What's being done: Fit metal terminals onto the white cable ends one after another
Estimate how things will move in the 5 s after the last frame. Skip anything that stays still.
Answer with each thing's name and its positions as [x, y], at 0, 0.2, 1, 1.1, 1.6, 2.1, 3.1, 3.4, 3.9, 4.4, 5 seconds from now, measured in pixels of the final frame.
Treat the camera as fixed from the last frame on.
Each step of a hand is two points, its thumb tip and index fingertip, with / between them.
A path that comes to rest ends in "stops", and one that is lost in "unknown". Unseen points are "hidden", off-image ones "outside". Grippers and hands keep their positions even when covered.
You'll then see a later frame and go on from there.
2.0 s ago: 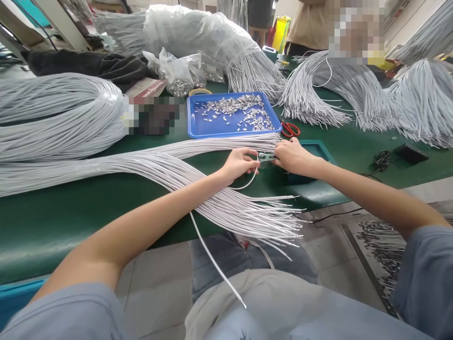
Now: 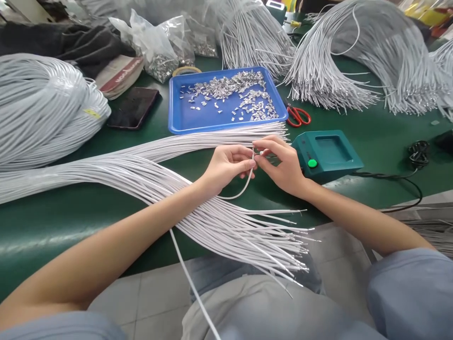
left hand: [263, 163]/[256, 159] [263, 163]/[256, 159] [264, 164]/[255, 160] [265, 164]/[255, 161] [265, 166]/[256, 160] [265, 214]/[268, 219] [259, 168]/[248, 178] [305, 253]/[305, 252] [260, 159]/[255, 161] [267, 169]/[258, 172] [267, 167]/[259, 170]
right hand: [256, 155]/[249, 151] [256, 155]/[250, 153] [256, 156]/[252, 156] [257, 157]/[253, 153] [261, 155]/[259, 154] [257, 169]/[251, 172] [250, 179]/[245, 185] [250, 177]/[242, 181] [262, 155]/[260, 142] [257, 158]/[256, 150] [262, 149]/[260, 141]

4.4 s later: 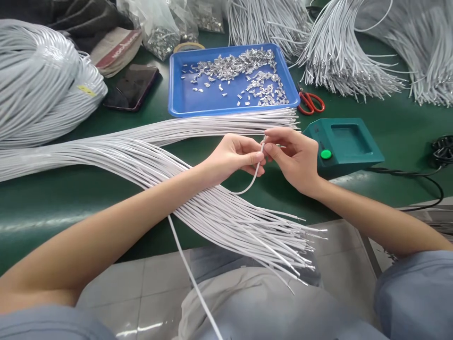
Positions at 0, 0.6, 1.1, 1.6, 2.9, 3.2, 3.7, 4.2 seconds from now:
left hand: [276, 157]/[264, 161] [275, 156]/[265, 160] [276, 164]/[267, 163] [277, 169]/[271, 162] [280, 156]/[269, 159] [280, 164]/[265, 162] stops
right hand: [264, 145]/[263, 136] [270, 135]/[268, 126] [265, 146]/[269, 123] [266, 150]/[268, 133] [273, 141]/[277, 129] [274, 140]/[274, 126] [266, 146]/[268, 128] [266, 150]/[265, 131]

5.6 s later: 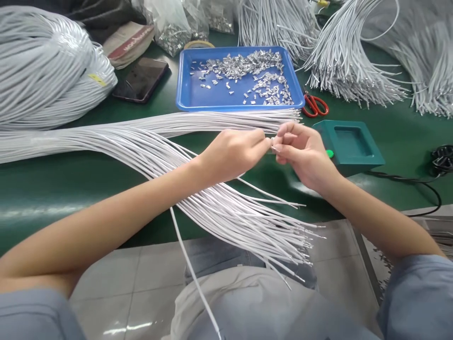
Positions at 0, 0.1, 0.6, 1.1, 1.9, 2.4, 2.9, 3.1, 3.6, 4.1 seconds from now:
white cable: [244, 181] [245, 181] [256, 172] [247, 178] [252, 175] [252, 176] [252, 176] [252, 178] [277, 186] hidden
left hand: [273, 147]/[266, 158] [271, 146]/[264, 156] [282, 147]/[276, 158] [270, 144]/[271, 154] [262, 154]/[266, 141] [266, 156]/[266, 143] [267, 157]/[266, 144] [266, 158]/[265, 145] [274, 191]/[274, 191] [263, 168]/[253, 174]
right hand: [270, 147]/[279, 138] [272, 153]/[278, 143] [283, 140]/[277, 129] [277, 139]/[279, 148] [288, 149]/[293, 149] [285, 151]/[289, 152] [284, 145]/[286, 147] [297, 127]/[291, 135] [278, 132]/[268, 143] [243, 188]/[238, 195]

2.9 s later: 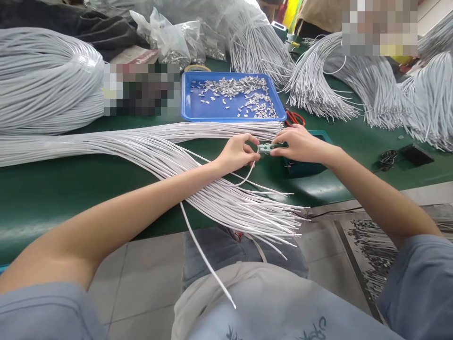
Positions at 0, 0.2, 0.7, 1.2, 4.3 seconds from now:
white cable: [248, 175] [249, 176] [270, 181] hidden hidden
left hand: [260, 158]/[259, 148] [259, 159]/[258, 148] [268, 186]/[267, 187] [258, 165]/[250, 171] unknown
right hand: [272, 149]/[274, 151] [282, 135]/[278, 142] [269, 137]/[261, 146] [241, 184]/[237, 190] [236, 178]/[224, 181]

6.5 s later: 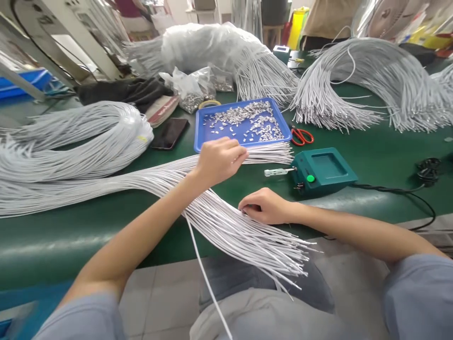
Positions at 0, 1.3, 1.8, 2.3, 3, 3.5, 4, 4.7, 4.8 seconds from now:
white cable: [244, 157] [248, 197] [254, 195] [253, 194] [254, 196] [254, 196] [255, 193] stops
left hand: [242, 157]/[237, 160] [271, 178]/[267, 183] [264, 174]/[261, 176] [265, 173]/[262, 174] [269, 180]/[264, 178] [269, 180]/[262, 181] [267, 175]/[262, 178] stops
right hand: [246, 208]/[239, 213] [261, 177]/[256, 174] [260, 171]/[255, 159] [260, 170]/[259, 164] [261, 170]/[265, 162] [259, 172]/[268, 160] [266, 167]/[268, 159] [259, 169]/[262, 159] [259, 168]/[262, 160]

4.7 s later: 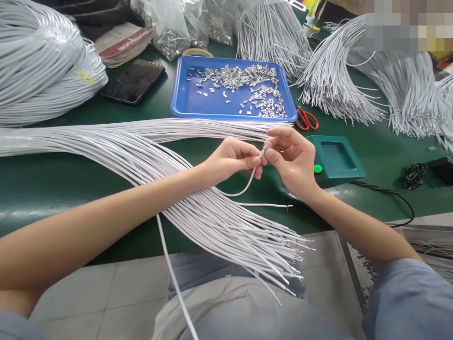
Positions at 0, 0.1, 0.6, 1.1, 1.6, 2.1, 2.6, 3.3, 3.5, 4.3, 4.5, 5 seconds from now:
white cable: [250, 181] [249, 180] [247, 181] [246, 182] [246, 181] [246, 180] [246, 182] [249, 182] [249, 182] [248, 187] [267, 160] [246, 181]
left hand: [272, 162]/[264, 170] [270, 160]/[264, 167] [273, 168]/[260, 167] [272, 168]/[260, 165] [273, 167]/[258, 165] [275, 166]/[258, 164] [276, 170]/[259, 166] [272, 161]/[261, 166] [273, 161]/[261, 165] [278, 163]/[265, 170] [269, 160]/[256, 166] [287, 148]/[266, 163]
right hand: [262, 150]/[267, 137] [261, 149]/[266, 138] [264, 151]/[260, 135] [262, 152]/[259, 149] [273, 153]/[262, 144] [276, 148]/[269, 136] [265, 150]/[267, 133] [274, 146]/[262, 134] [274, 147]/[265, 140] [268, 151]/[283, 155] [266, 163]/[285, 158] [275, 145]/[277, 129]

